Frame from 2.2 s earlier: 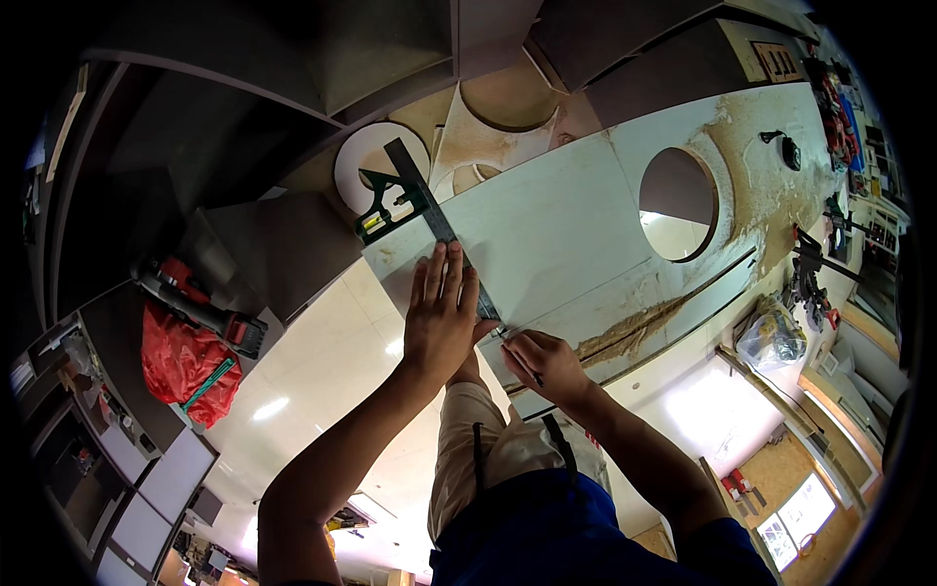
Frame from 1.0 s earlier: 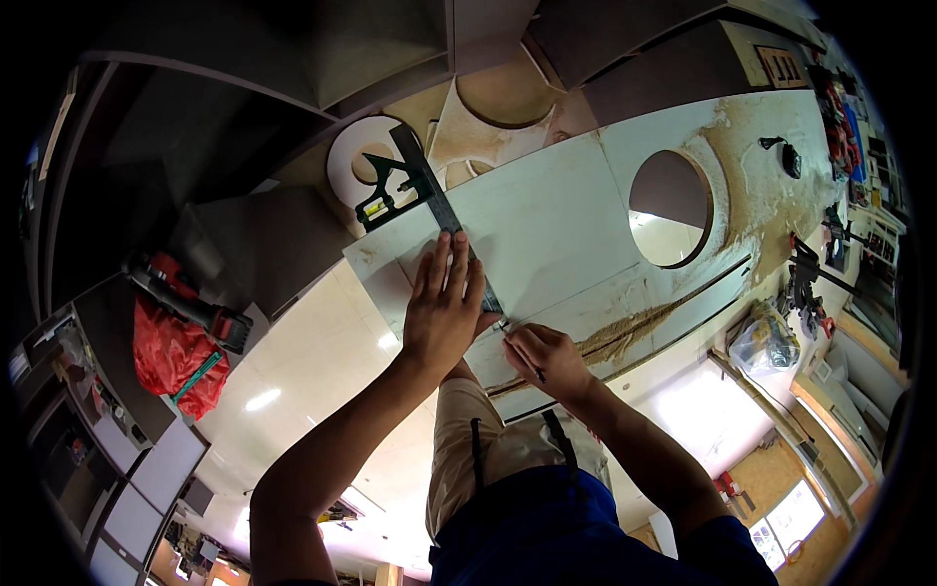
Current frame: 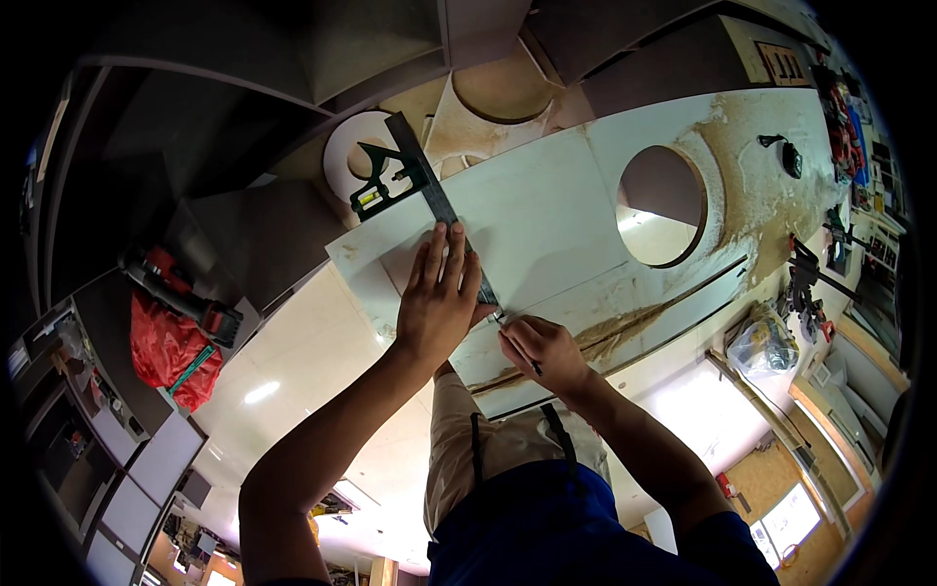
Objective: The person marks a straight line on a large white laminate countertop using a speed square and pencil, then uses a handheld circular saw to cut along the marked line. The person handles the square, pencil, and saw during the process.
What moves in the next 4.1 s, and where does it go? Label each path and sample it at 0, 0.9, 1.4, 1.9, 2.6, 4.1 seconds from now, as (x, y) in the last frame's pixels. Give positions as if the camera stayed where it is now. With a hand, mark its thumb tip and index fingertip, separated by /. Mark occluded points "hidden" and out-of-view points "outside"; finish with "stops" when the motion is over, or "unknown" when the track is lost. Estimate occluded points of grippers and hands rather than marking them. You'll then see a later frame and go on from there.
combination square with green head: (432, 188) (464, 173) (494, 160) (522, 148) hidden (560, 134)
pencil: (521, 350) (552, 337) (580, 325) (593, 318) (609, 310) (630, 297)
left hand: (489, 306)/(469, 255) (519, 291)/(501, 239) (547, 279)/(531, 225) (572, 267)/(558, 213) unknown
right hand: (503, 338)/(516, 337) (533, 326)/(547, 323) (564, 311)/(578, 311) (578, 307)/(587, 303) (591, 298)/(606, 296) (615, 287)/(625, 283)

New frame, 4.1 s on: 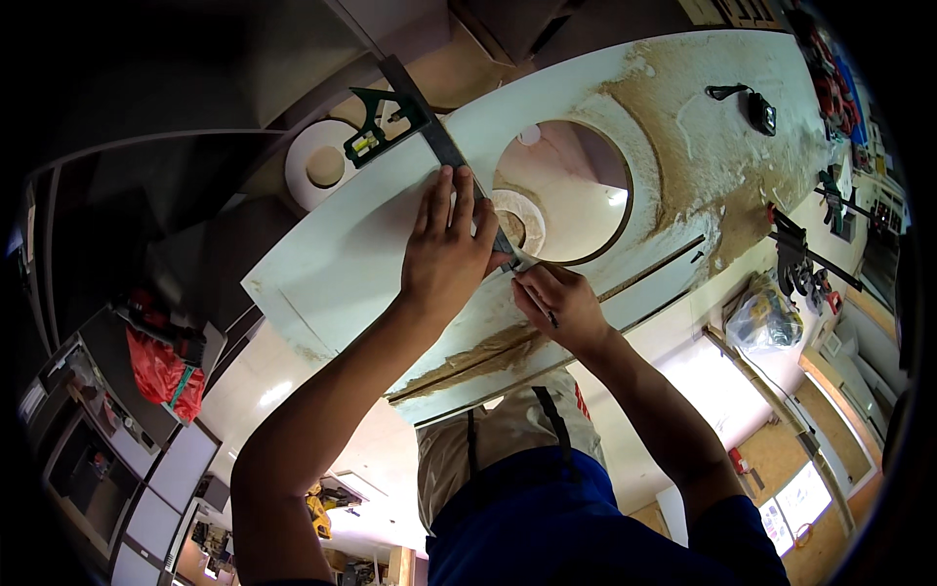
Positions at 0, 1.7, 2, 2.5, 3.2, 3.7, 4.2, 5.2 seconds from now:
combination square with green head: (435, 133) (424, 142) (417, 147) (413, 148) (409, 148) (408, 146) (403, 152) hidden
pencil: (537, 300) (421, 115) (414, 122) (544, 322) (521, 314) (547, 324) (533, 326) (512, 327)
left hand: (498, 254)/(482, 201) (491, 253)/(471, 211) (483, 258)/(462, 217) (483, 259)/(458, 211) (479, 263)/(455, 211) (483, 266)/(441, 203) (475, 272)/(438, 199) unknown
right hand: (520, 289)/(527, 285) (404, 118)/(422, 100) (399, 123)/(415, 107) (513, 291)/(514, 291) (499, 297)/(506, 296) (525, 292)/(524, 280) (512, 313)/(518, 301) (492, 310)/(500, 308)

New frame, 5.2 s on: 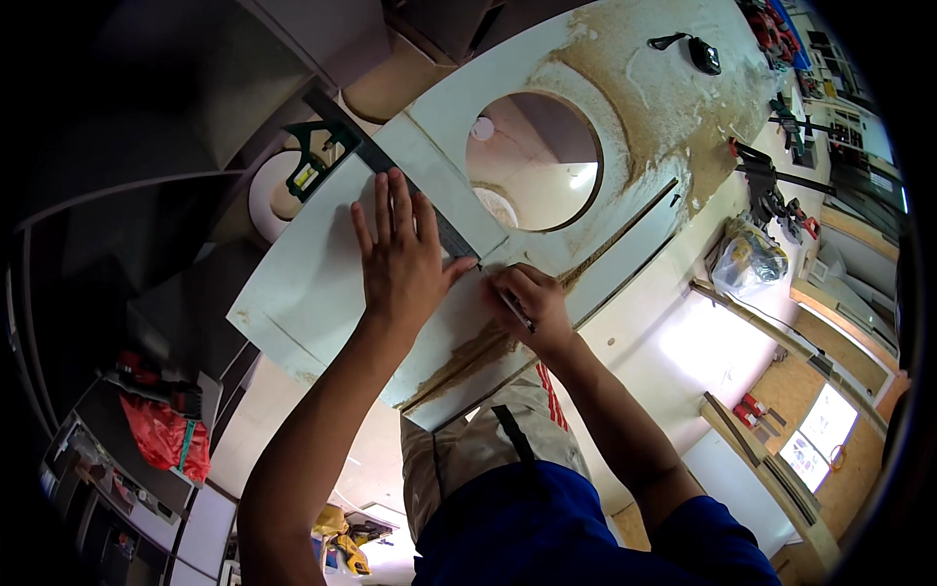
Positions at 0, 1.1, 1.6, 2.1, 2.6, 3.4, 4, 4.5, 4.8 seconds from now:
combination square with green head: hidden (372, 156) (372, 159) (351, 152) (344, 156) (268, 197) (181, 411) (256, 283) (269, 281)
pencil: (512, 305) (498, 310) (523, 304) (462, 286) (491, 279) (556, 266) (496, 381) (544, 415) (551, 404)
right hand: (489, 292)/(497, 289) (480, 296)/(487, 295) (503, 301)/(498, 271) (457, 307)/(449, 275) (445, 295)/(442, 276) (529, 244)/(526, 226) (476, 383)/(468, 369) (530, 410)/(526, 406) (537, 403)/(532, 399)

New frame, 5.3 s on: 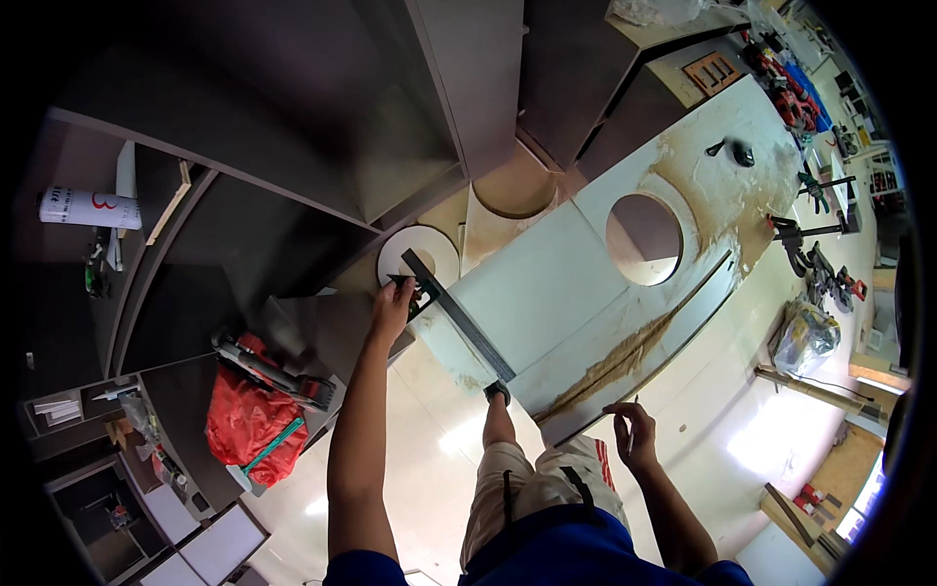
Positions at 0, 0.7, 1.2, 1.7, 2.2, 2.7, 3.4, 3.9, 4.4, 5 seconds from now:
pencil: (628, 415) (614, 423) (532, 403) stops
left hand: (413, 279)/(415, 292) (419, 276)/(417, 290) (417, 277)/(419, 288) (420, 275)/(424, 285) (428, 272)/(432, 285) (427, 271)/(432, 285) (423, 271)/(426, 288) (422, 272)/(425, 289) (422, 272)/(425, 289) (442, 288)/(431, 290)
right hand: (620, 417)/(614, 412) (600, 419)/(595, 412) (527, 398)/(518, 390) (529, 403)/(524, 398) (529, 400)/(521, 386) (530, 402)/(525, 394) (525, 404)/(515, 389) (526, 404)/(522, 396) (526, 406)/(522, 398) (525, 403)/(514, 384)

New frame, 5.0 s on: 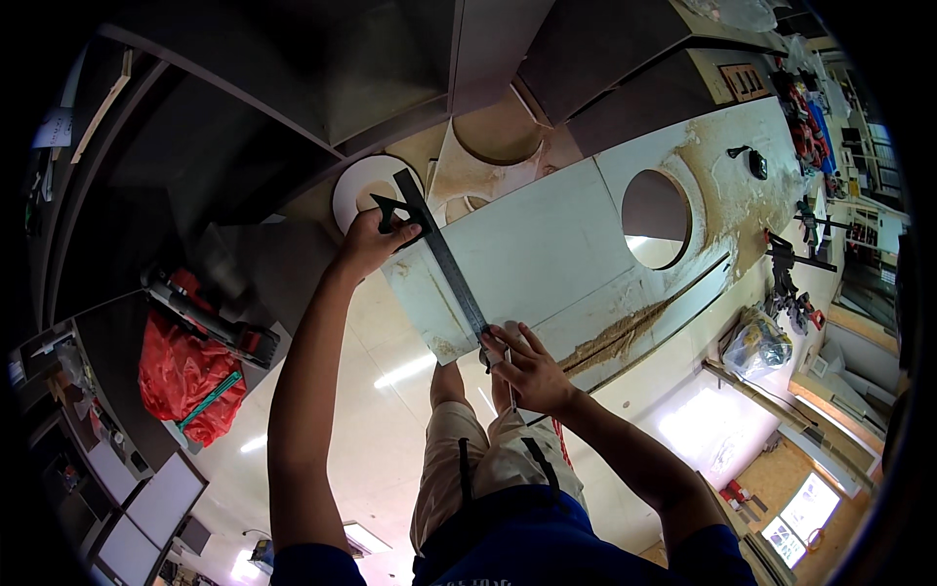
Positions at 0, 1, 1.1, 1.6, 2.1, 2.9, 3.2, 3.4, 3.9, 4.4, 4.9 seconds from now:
pencil: (511, 379) (509, 378) (508, 380) (565, 338) (537, 279) (478, 231) (477, 229) (474, 229) (480, 235) (495, 249) (459, 261)
right hand: (499, 374)/(489, 352) (498, 375)/(495, 367) (500, 374)/(496, 367) (557, 327)/(546, 303) (511, 284)/(509, 282) (454, 237)/(459, 234) (454, 235)/(458, 233) (453, 235)/(454, 232) (460, 239)/(459, 237) (473, 251)/(470, 248) (450, 259)/(446, 248)

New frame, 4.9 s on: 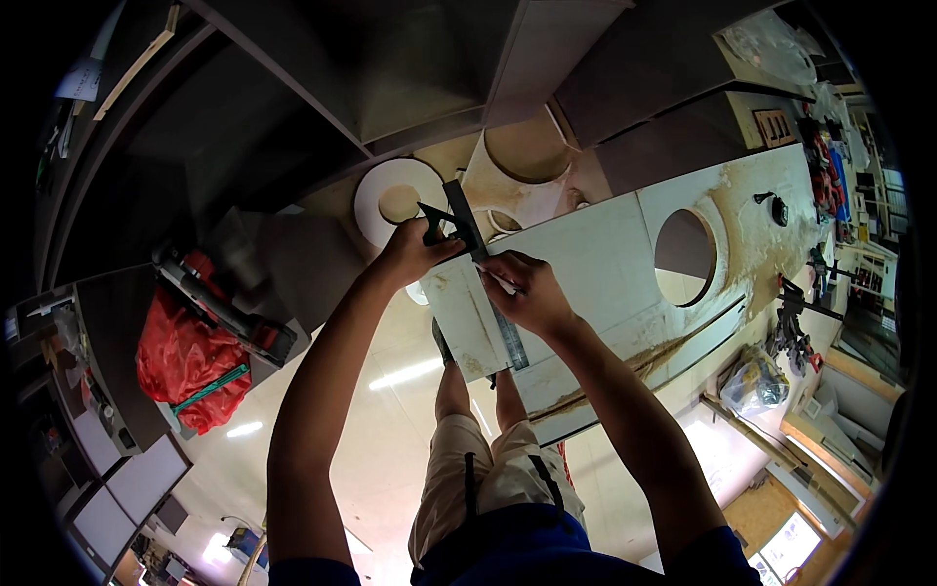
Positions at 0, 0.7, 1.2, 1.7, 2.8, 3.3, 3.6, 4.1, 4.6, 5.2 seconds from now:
pencil: (498, 280) (493, 275) (491, 277) (489, 275) (488, 275) (488, 274) (491, 280) (520, 363) (525, 380) (484, 275)
right hand: (488, 277)/(486, 265) (482, 271)/(480, 259) (481, 272)/(478, 258) (479, 272)/(478, 259) (478, 270)/(477, 259) (477, 270)/(477, 260) (479, 277)/(482, 269) (508, 357)/(511, 348) (515, 372)/(516, 365) (474, 270)/(477, 262)

